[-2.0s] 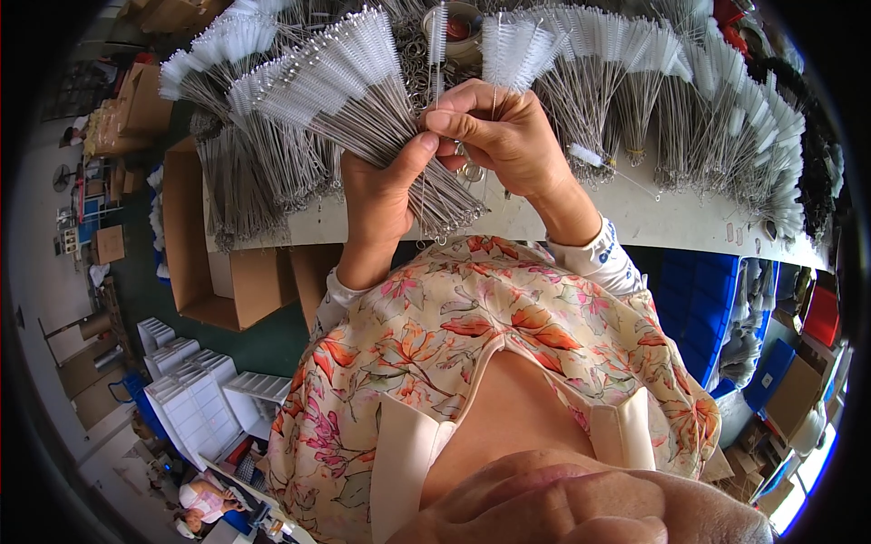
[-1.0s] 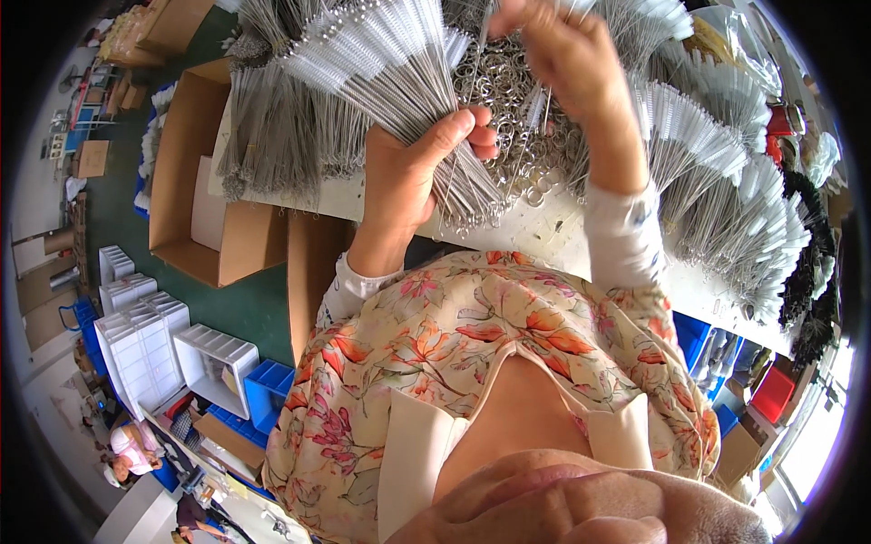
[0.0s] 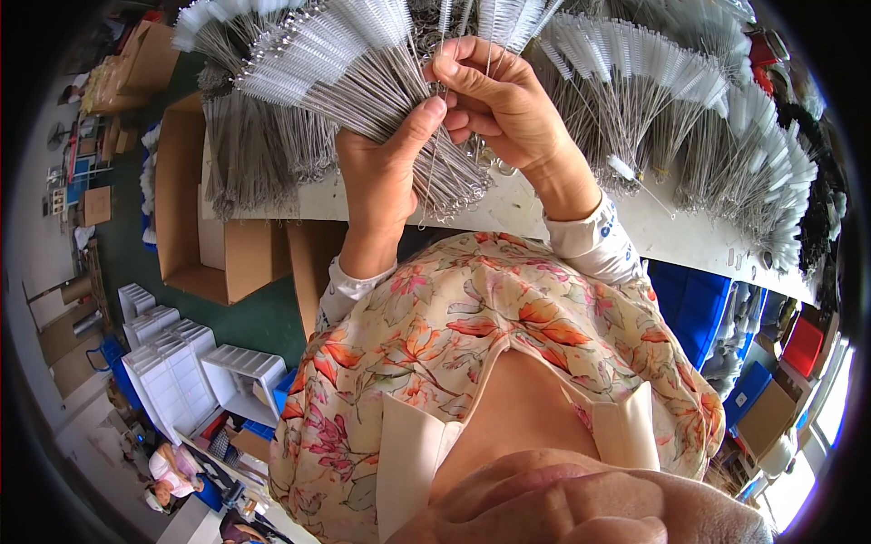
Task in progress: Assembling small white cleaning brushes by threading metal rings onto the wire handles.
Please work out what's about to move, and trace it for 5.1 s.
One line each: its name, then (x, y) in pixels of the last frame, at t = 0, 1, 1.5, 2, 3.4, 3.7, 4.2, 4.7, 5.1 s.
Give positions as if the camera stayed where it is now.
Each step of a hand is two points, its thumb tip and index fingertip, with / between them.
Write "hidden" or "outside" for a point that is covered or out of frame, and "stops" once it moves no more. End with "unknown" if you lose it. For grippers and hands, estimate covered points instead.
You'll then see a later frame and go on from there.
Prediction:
large bundle of thin white brushes: (367, 90) (357, 87) (372, 89) (366, 83) (371, 86) (382, 78) (389, 76) (394, 76) (396, 72)
small set of assorted white brushes: (497, 48) (510, 49) (543, 40) hidden (496, 23) (518, 26) (541, 33) stops
left hand: (433, 104)/(429, 82) (431, 100)/(429, 85) (435, 105)/(436, 99) (434, 115)/(435, 110) (446, 109)/(442, 92) (455, 104)/(449, 84) (462, 102)/(459, 90) (473, 106)/(470, 89) (472, 104)/(468, 85)
right hand: (450, 60)/(437, 63) (459, 58)/(435, 56) (483, 43)/(479, 42) unknown

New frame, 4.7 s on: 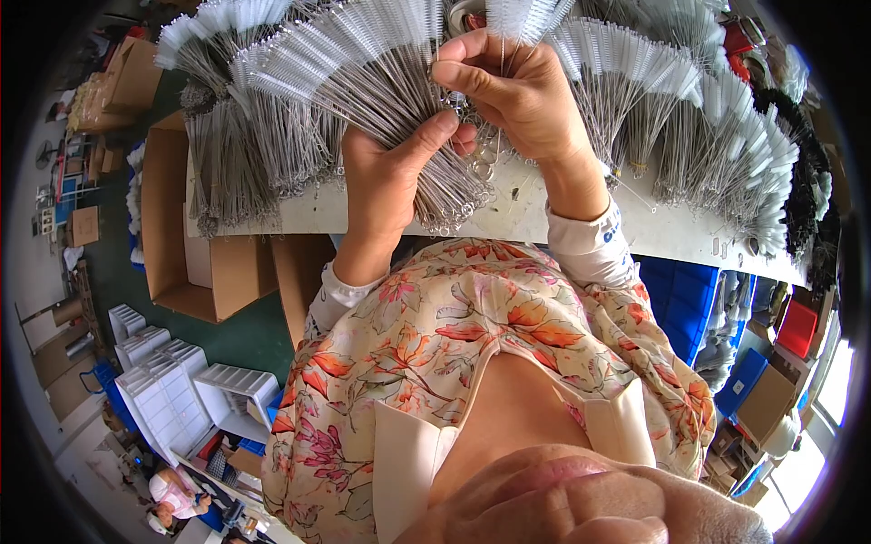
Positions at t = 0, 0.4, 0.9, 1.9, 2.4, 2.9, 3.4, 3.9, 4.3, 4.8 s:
large bundle of thin white brushes: (373, 90) (375, 86) (413, 96) (421, 95) (482, 76) (509, 60) outside outside hidden hidden
small set of assorted white brushes: (512, 44) (511, 42) (524, 41) (548, 39) (617, 51) (654, 73) (822, 199) (826, 217) (805, 209) (803, 212)
left hand: (449, 114)/(446, 99) (448, 113)/(444, 96) (469, 122)/(464, 107) (499, 115)/(493, 95) (542, 98)/(532, 79) (569, 113)/(557, 95) outside outside outside outside
right hand: (450, 59)/(441, 65) (467, 52)/(448, 61) (468, 71)/(460, 68) (491, 65)/(493, 67) (563, 58)/(559, 62) (605, 86)/(590, 80) (823, 203)/(810, 185) (834, 220)/(838, 211) (831, 226)/(836, 226) (827, 222)/(823, 231)

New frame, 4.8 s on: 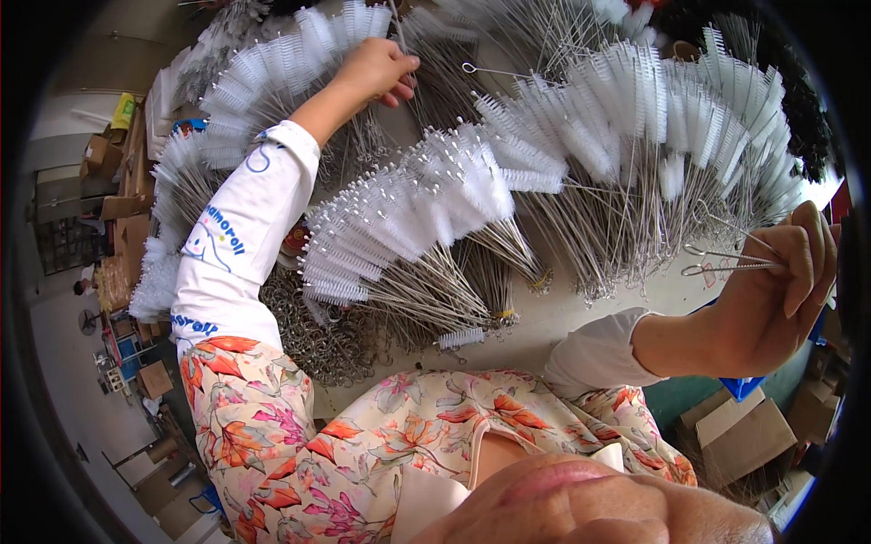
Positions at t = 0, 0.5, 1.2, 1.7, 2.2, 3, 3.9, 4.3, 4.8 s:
small set of assorted white brushes: (776, 261) (765, 208) (443, 358) (336, 387) (325, 392) (329, 384) (326, 384) (318, 396) (317, 377)
single white wire brush: hidden hidden hidden hidden hidden hidden (463, 385) (365, 396) (354, 374)
left hand: (420, 59)/(409, 74) (325, 47)/(321, 73) (273, 443)/(283, 430) (371, 422)/(378, 413) (354, 426)/(371, 418) (358, 413)/(363, 407) (357, 415)/(363, 409) (350, 421)/(357, 414) (347, 409)/(355, 401)
right hand: (834, 252)/(824, 287) (818, 207)/(834, 194) (333, 436)/(305, 403) (325, 407)/(308, 389) (330, 417)/(321, 404) (397, 402)/(389, 391) (425, 395)/(417, 380) (345, 420)/(343, 409) (341, 402)/(337, 381)

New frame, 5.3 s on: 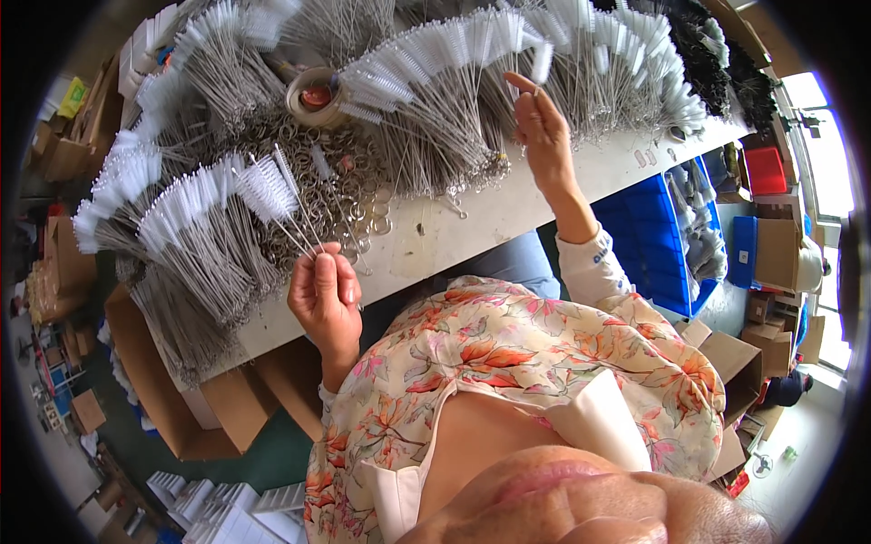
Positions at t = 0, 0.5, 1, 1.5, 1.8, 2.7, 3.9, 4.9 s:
small set of assorted white brushes: (286, 215) (270, 212) (269, 215) (271, 232) (276, 186) (274, 182) (197, 179) (216, 171)
single long-handled white brush: hidden hidden hidden hidden hidden hidden outside (264, 151)
left hand: (323, 256)/(336, 250) (306, 248)/(318, 245) (301, 246)/(308, 241) (301, 264)/(315, 254) (302, 225)/(316, 215) (300, 220)/(308, 205) (241, 225)/(237, 219) (255, 216)/(271, 203)
right hand: (522, 98)/(508, 83) outside (439, 5)/(454, 3) outside outside outside outside (252, 123)/(243, 157)

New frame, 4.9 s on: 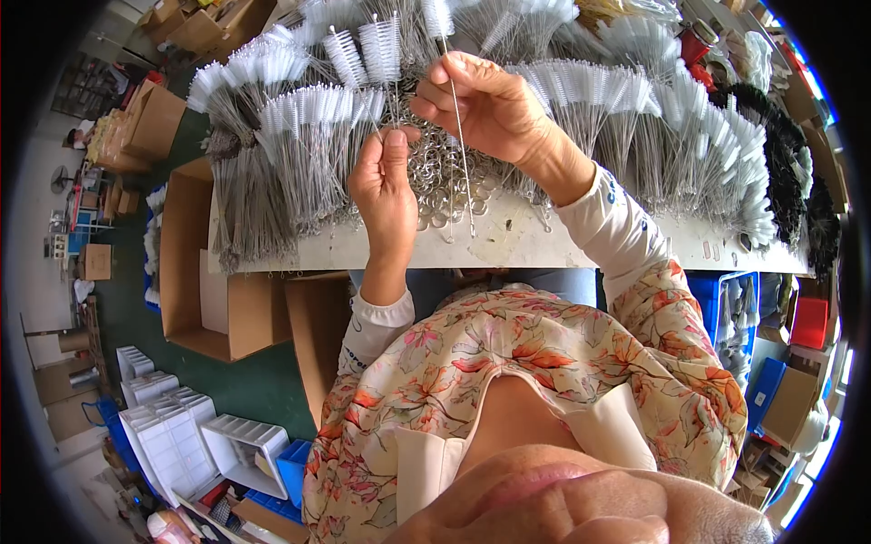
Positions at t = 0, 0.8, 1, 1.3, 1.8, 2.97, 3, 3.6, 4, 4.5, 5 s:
small set of assorted white brushes: (381, 84) (370, 103) (368, 98) (379, 95) (439, 92) (445, 118) (442, 118) (433, 182) (432, 196) (455, 195) (380, 266)
single medium white brush: hidden hidden hidden hidden hidden (307, 2) (310, 3) (412, 192) (422, 207) (436, 207) hidden
left hand: (396, 134)/(411, 133) (387, 153)/(405, 151) (388, 149)/(407, 149) (398, 147)/(422, 157) (286, 70)/(293, 68) outside outside (440, 223)/(441, 222) (446, 228)/(449, 236) (463, 226)/(460, 239) (428, 227)/(425, 215)
right hand: (452, 58)/(433, 77) (655, 14)/(654, 12) (655, 16)/(665, 13) (448, 119)/(432, 107) (449, 112)/(426, 132) (455, 144)/(432, 149) (453, 147)/(430, 150) (439, 203)/(415, 200) (460, 221)/(435, 215) (473, 216)/(456, 212) (507, 232)/(490, 230)

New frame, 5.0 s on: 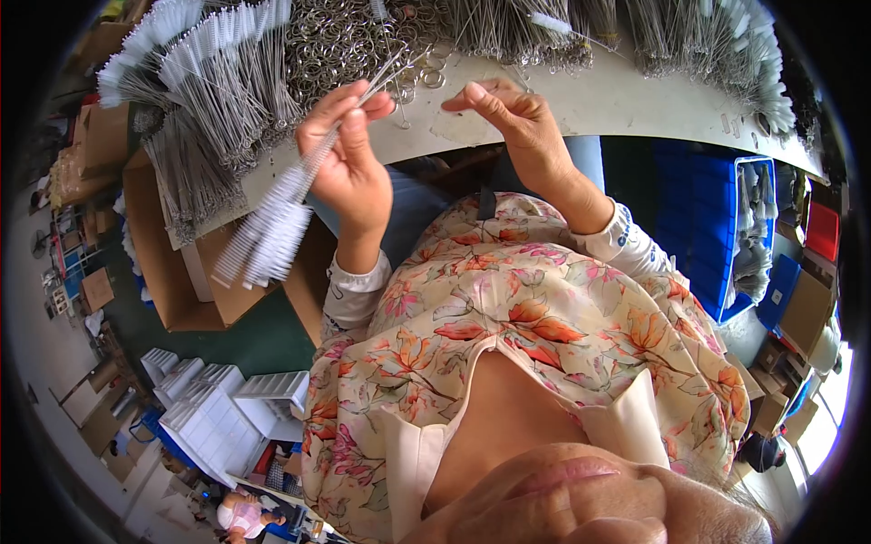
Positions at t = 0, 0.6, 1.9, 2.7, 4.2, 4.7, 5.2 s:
small set of assorted white brushes: (302, 180) (659, 79) (616, 136) (535, 125) (436, 121) stops
metal ring: hidden hidden (443, 74) (437, 102) (415, 123) stops
left hand: (351, 112)/(347, 98) (497, 153)/(494, 128) (442, 87)/(435, 79) (419, 96)/(423, 80) (408, 135)/(388, 107) (414, 139)/(412, 107) (409, 135)/(399, 100)
right hand: (468, 96)/(448, 100) (606, 107)/(598, 99) (544, 112)/(540, 106) (455, 137)/(452, 124) (439, 112)/(423, 122) (437, 129)/(431, 130) (434, 121)/(425, 123)

